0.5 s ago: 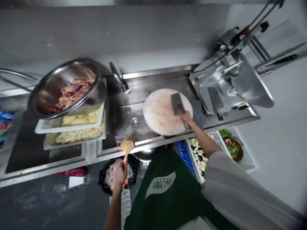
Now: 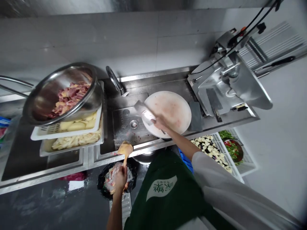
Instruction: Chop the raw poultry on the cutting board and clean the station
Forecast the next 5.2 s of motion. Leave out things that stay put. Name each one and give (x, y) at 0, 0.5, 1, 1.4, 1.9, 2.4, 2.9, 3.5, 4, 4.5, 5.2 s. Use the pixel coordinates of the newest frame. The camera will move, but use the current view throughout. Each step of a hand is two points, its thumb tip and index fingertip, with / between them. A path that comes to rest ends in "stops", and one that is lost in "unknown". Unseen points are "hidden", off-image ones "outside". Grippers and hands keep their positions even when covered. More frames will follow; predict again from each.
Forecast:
steel cleaver: (145, 111) (139, 111) (133, 112) (173, 118) (187, 115) (185, 116) (180, 115) (180, 112) (166, 115) (182, 112) (183, 114)
raw poultry leg with foot: (126, 151) (125, 151) (125, 154) (114, 141) (167, 114) (156, 121) (158, 121) (162, 121) (157, 120) (162, 120) (162, 114)
left hand: (126, 166)/(126, 170) (126, 165)/(126, 170) (125, 168)/(126, 171) (119, 157)/(120, 160) (165, 117)/(162, 123) (145, 130)/(142, 131) (154, 127)/(154, 126) (154, 122)/(156, 117) (161, 122)/(159, 120) (164, 128)/(163, 121) (161, 120)/(159, 115)

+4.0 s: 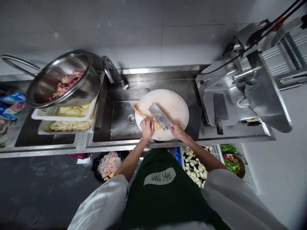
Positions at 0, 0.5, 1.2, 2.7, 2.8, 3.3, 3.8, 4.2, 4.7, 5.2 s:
steel cleaver: (160, 116) (179, 115) (179, 118) (167, 127) (162, 121) (161, 123) (156, 115) (159, 115) (166, 114) (159, 122)
raw poultry leg with foot: (149, 120) (155, 121) (154, 114) (148, 117) (147, 115) (147, 113) (146, 116) (151, 121) (153, 124) (150, 122)
left hand: (153, 122)/(151, 119) (155, 130)/(156, 122) (151, 120)/(151, 115) (156, 125)/(152, 117) (156, 125)/(152, 117) (155, 125)/(152, 116) (155, 127)/(153, 121) (153, 131)/(155, 131) (124, 144)/(125, 145) (154, 132)/(155, 131)
right hand: (168, 126)/(170, 129) (184, 128)/(184, 131) (183, 131)/(183, 133) (172, 136)/(173, 139) (170, 134)/(172, 136) (168, 135)/(169, 137) (161, 127)/(162, 128) (164, 129)/(165, 130) (169, 132)/(170, 132) (163, 136)/(164, 138)

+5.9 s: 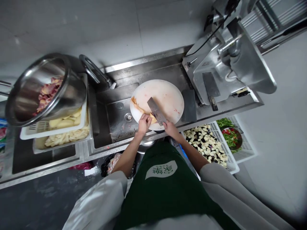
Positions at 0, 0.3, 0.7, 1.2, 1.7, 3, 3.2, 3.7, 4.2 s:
steel cleaver: (156, 111) (156, 108) (154, 112) (158, 118) (168, 95) (158, 104) (152, 106) (148, 107) (143, 104)
raw poultry leg with foot: (144, 112) (146, 114) (146, 114) (145, 112) (141, 105) (157, 95) stops
raw poultry thigh piece: hidden hidden hidden (160, 115) (160, 115) (148, 117) (147, 118) (146, 119) (145, 120)
left hand: (151, 118)/(150, 120) (144, 121)/(145, 122) (126, 136)/(128, 137) (154, 120)/(154, 119) (148, 117)/(148, 113) (151, 119)/(146, 117) (145, 120)/(141, 120) stops
right hand: (164, 123)/(164, 124) (165, 119)/(166, 119) (160, 124)/(161, 122) (163, 130)/(163, 130) (172, 111)/(172, 112) (168, 111)/(168, 111) (163, 116)/(163, 115) (158, 115)/(159, 116) (156, 114)/(156, 114)

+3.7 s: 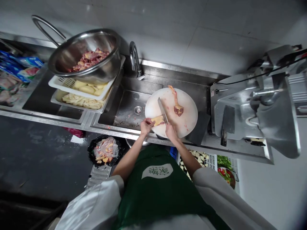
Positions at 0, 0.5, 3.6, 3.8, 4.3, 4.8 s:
steel cleaver: (163, 111) (160, 106) (159, 118) (166, 122) (198, 86) (188, 108)
left hand: (155, 122)/(151, 120) (154, 122)/(151, 122) (156, 125)/(158, 125) (157, 125)/(158, 124) (135, 131)/(136, 131) (156, 125)/(158, 124)
right hand: (169, 123)/(169, 123) (167, 121)/(167, 121) (166, 132)/(165, 129) (170, 134)/(170, 133) (166, 123)/(167, 123) unknown

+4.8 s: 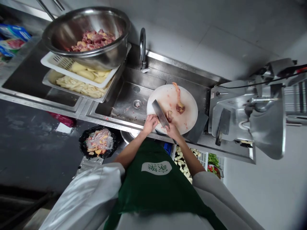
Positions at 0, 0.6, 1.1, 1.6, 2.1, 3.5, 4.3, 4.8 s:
steel cleaver: (193, 107) (181, 125) (149, 98) (193, 122) (192, 126) (168, 112) (171, 104) (172, 106)
raw poultry leg with foot: (179, 102) (179, 102) (179, 102) (179, 102) (175, 101) (163, 119) stops
raw poultry thigh piece: (157, 119) (173, 114) (141, 67) hidden hidden hidden hidden hidden
left hand: (158, 120)/(159, 120) (177, 122)/(176, 115) (145, 78)/(143, 68) (160, 74)/(164, 73) (171, 101)/(174, 100) (161, 126)/(160, 130) (162, 132)/(160, 135) (162, 133)/(160, 139)

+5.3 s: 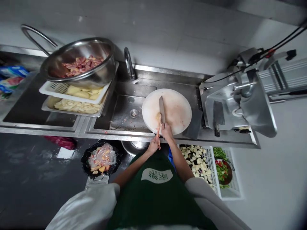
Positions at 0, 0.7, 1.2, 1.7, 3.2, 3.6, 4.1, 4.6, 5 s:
steel cleaver: (162, 110) (184, 84) (166, 117) (168, 109) (163, 95) (166, 81) (162, 101) (156, 109) (166, 88)
raw poultry leg with foot: (159, 123) (160, 122) (153, 119) hidden (154, 119) (153, 120) (153, 120) (151, 123) (153, 122)
left hand: (159, 134)/(160, 139) (156, 134)/(157, 140) (145, 127)/(148, 133) unknown
right hand: (163, 122)/(162, 124) (173, 115)/(171, 114) (169, 130)/(168, 132) (172, 122)/(171, 122) (165, 118)/(166, 118) (165, 114)/(166, 114) (167, 114)/(168, 115) (163, 122)/(164, 121) (165, 117)/(166, 116)

